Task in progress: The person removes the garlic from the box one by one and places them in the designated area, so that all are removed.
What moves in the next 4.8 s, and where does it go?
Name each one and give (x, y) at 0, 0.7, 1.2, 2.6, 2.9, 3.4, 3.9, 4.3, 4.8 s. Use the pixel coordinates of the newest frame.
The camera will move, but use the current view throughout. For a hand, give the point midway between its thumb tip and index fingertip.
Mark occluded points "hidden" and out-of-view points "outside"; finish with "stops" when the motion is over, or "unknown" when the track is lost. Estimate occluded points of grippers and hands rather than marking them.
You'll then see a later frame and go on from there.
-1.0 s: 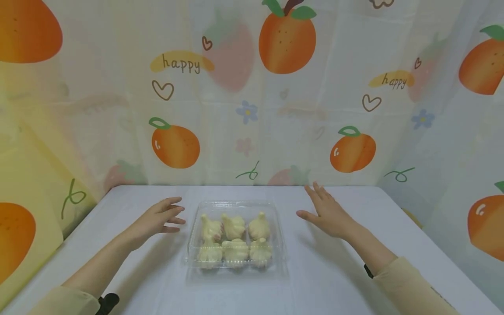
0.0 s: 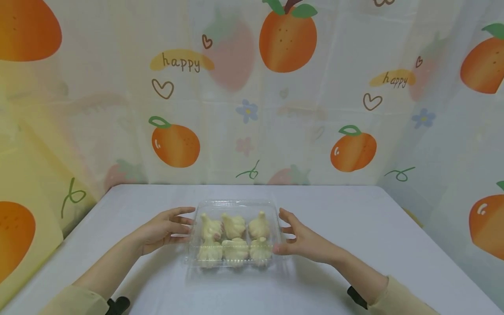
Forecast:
right hand: (271, 225) (266, 235) (267, 239) (265, 244) stops

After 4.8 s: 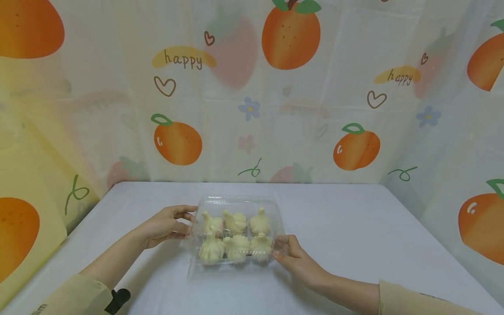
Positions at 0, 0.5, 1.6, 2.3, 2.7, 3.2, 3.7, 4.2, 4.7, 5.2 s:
clear plastic clamshell box: (237, 234) (237, 235) (236, 236) (234, 234) (235, 224) stops
right hand: (269, 243) (271, 243) (274, 251) (273, 248) (273, 248) (272, 244) (273, 236) (270, 226) (264, 217) (257, 216)

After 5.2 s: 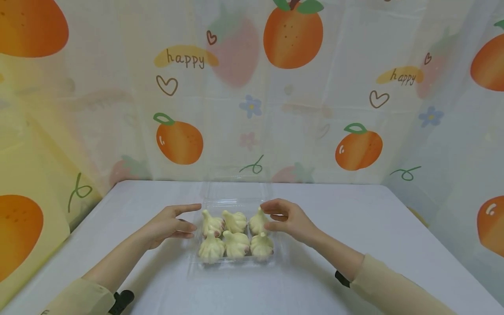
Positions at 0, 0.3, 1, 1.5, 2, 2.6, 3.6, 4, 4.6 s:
white garlic bulb: (262, 247) (262, 247) (262, 247) (262, 247) (261, 246) (262, 245) (266, 232) (272, 224) (288, 201)
right hand: (259, 215) (255, 222) (250, 235) (254, 241) (253, 243) (251, 241) (257, 226) (263, 216) (283, 192)

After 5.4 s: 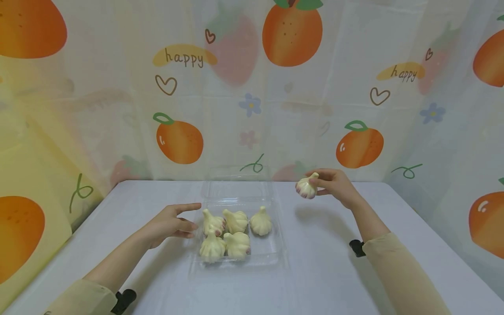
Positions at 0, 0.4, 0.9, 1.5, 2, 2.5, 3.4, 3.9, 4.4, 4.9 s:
white garlic bulb: (307, 187) (315, 190) (319, 195) (321, 201) stops
right hand: (302, 178) (310, 180) (313, 185) (315, 191) (315, 192) (315, 196) (313, 195) (318, 173) (300, 171) (273, 185)

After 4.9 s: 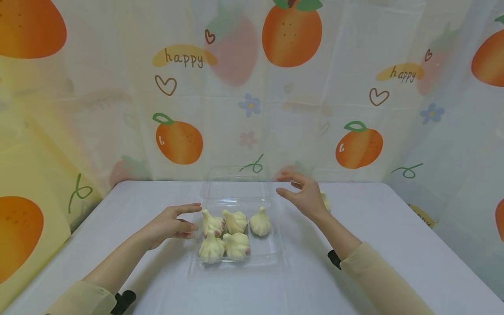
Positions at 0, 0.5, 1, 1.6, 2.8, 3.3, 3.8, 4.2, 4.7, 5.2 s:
white garlic bulb: (236, 245) (236, 245) (236, 245) (236, 245) (236, 246) (236, 246) (236, 246) (236, 245) (239, 241) (242, 233)
right hand: (272, 185) (252, 204) (238, 217) (227, 226) (223, 243) (226, 245) (228, 245) (228, 243) (229, 238) (232, 231)

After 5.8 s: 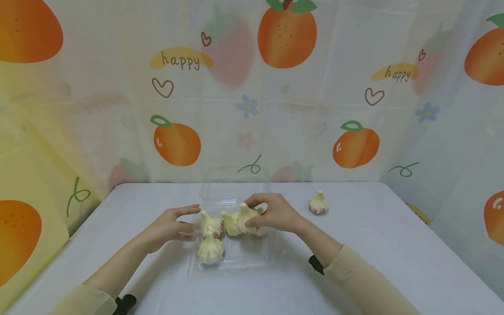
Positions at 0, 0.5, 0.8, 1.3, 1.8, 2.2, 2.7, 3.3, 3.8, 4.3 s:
white garlic bulb: (250, 220) (259, 206) (268, 197) (283, 188) (301, 180) (316, 175) (331, 178) (341, 185) (343, 194) (342, 198)
right hand: (239, 216) (250, 203) (259, 193) (276, 183) (295, 175) (310, 170) (327, 172) (336, 180) (337, 188) (335, 192)

